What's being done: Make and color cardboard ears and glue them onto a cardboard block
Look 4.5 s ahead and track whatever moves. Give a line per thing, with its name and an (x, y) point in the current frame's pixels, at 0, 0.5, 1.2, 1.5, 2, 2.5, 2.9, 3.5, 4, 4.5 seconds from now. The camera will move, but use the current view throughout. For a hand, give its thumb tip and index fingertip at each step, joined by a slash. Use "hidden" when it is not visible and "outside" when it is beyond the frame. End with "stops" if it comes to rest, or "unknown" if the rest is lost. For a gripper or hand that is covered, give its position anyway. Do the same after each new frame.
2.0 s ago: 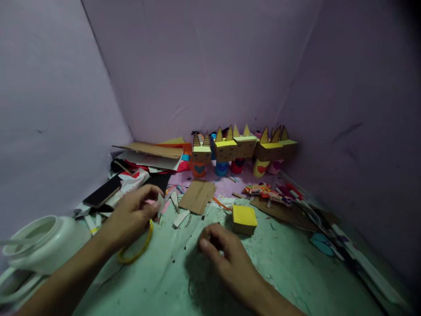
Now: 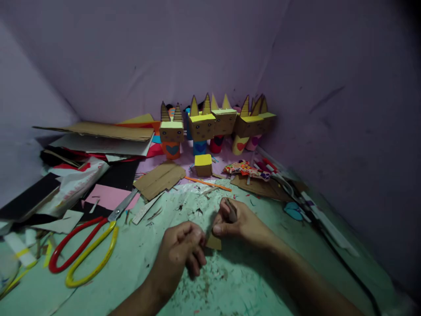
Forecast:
scissors with red and yellow handles: (102, 230) (102, 230) (102, 230) (102, 230) (144, 226) (179, 222) (203, 220) (206, 226) (205, 228) hidden
triangular cardboard ear: (214, 241) (216, 235) (223, 233) (220, 223) (223, 224) (225, 198) (233, 195) (233, 203) (231, 203) (229, 204)
triangular cardboard ear: (232, 211) (248, 204) (248, 228) hidden hidden hidden hidden hidden hidden hidden
left hand: (207, 230)/(207, 238) (216, 247)/(212, 246) (228, 246)/(220, 246) (226, 239)/(220, 240) unknown
right hand: (210, 232)/(228, 216) (225, 210)/(237, 210) (268, 238)/(262, 233) (221, 242)/(225, 237) (224, 228)/(226, 228) (229, 208)/(229, 203) (234, 206)/(228, 204) (226, 213)/(221, 215) stops

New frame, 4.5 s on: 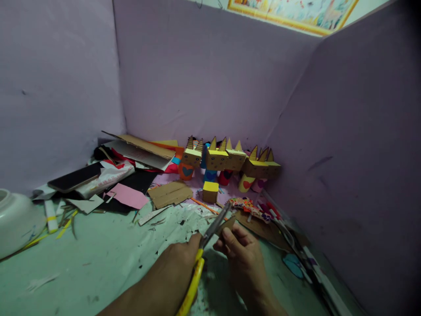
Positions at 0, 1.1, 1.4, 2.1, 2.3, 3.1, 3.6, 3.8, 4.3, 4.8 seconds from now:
scissors with red and yellow handles: hidden (179, 239) (179, 236) (186, 238) (186, 237) (182, 232) (186, 235) (189, 238) (189, 243) (191, 246)
triangular cardboard ear: (228, 226) (201, 252) (199, 276) stops
triangular cardboard ear: hidden (234, 257) (229, 247) (209, 253) (210, 239) (208, 238) (211, 243) (205, 254) (209, 248) (212, 244)
right hand: (222, 229)/(220, 233) (243, 261)/(243, 254) (233, 257)/(237, 252) (212, 245)/(205, 251) (208, 253)/(210, 251) (213, 252)/(207, 241) (214, 251)/(204, 234) (212, 258)/(209, 251) (205, 258)/(201, 255) (204, 259)/(206, 263)

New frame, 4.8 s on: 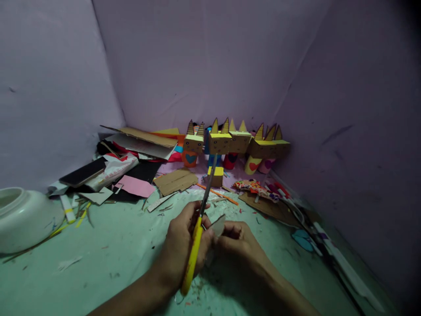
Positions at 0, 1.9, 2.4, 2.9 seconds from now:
scissors with red and yellow handles: (198, 228) (207, 239) (181, 224) (159, 211)
triangular cardboard ear: (218, 225) (235, 216) (234, 216) (232, 210)
left hand: (213, 230)/(208, 209) (192, 245)/(206, 222) unknown
right hand: (211, 239)/(213, 242) (231, 215)/(227, 214) (230, 215)/(227, 218) (229, 211)/(228, 209)

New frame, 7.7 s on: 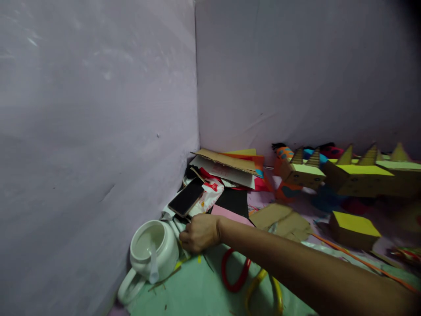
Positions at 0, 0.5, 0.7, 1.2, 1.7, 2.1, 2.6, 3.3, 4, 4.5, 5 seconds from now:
white marker with blue band: (180, 228) (190, 252) (276, 248) outside outside outside outside outside outside outside outside
white marker cap: hidden (175, 233) (233, 245) outside hidden hidden hidden (318, 268) (311, 258) stops
right hand: (187, 243)/(192, 244) (208, 267)/(199, 266) (308, 258)/(304, 250) outside outside outside outside outside outside outside outside

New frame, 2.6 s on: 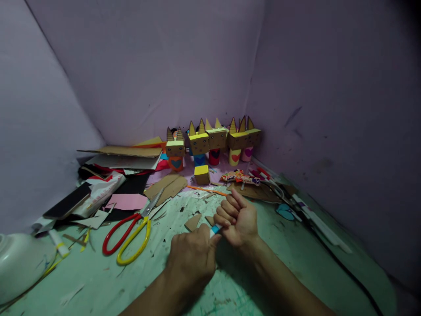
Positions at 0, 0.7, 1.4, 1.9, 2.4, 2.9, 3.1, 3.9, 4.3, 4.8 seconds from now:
triangular cardboard ear: (210, 220) (210, 220) (216, 200) (212, 200) (206, 207) (202, 209) stops
white marker with blue band: (219, 226) (232, 198) (237, 199) (232, 218) (229, 224) (228, 224) (227, 224) (239, 195) (248, 207) (238, 219)
left hand: (215, 233)/(209, 239) (174, 208)/(172, 203) (198, 212)/(190, 236) (214, 212)/(214, 223) (213, 220)/(213, 234) (212, 223)/(210, 235) (212, 222)/(210, 233) (209, 220)/(209, 229) (211, 221)/(210, 230) (212, 222)/(210, 235)
right hand: (229, 190)/(239, 212) (223, 197)/(224, 199) (217, 205)/(220, 204) (213, 206)/(217, 209) (209, 215)/(214, 217) (208, 215)/(213, 218) (207, 215)/(212, 218) (237, 187)/(229, 193) (233, 201)/(235, 212) (221, 214)/(223, 224)

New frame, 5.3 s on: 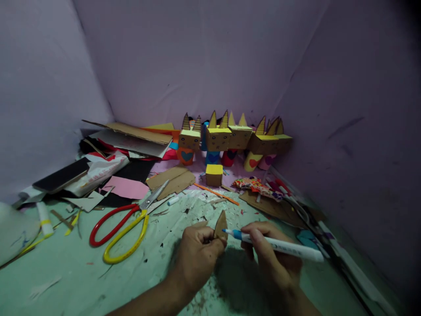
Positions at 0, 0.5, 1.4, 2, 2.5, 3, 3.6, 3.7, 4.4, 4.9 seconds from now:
white marker with blue band: (274, 245) (262, 248) (265, 237) (266, 237) (270, 233) (264, 237) (274, 233) (270, 234) (266, 234) (258, 240)
right hand: (249, 230)/(242, 238) (238, 237)/(233, 248) (242, 225)/(235, 228) (243, 224)/(234, 230) (247, 220)/(239, 221) (242, 224)/(234, 232) (249, 219)/(242, 219) (247, 221)/(240, 222) (243, 222)/(235, 227) (238, 229)/(231, 239)

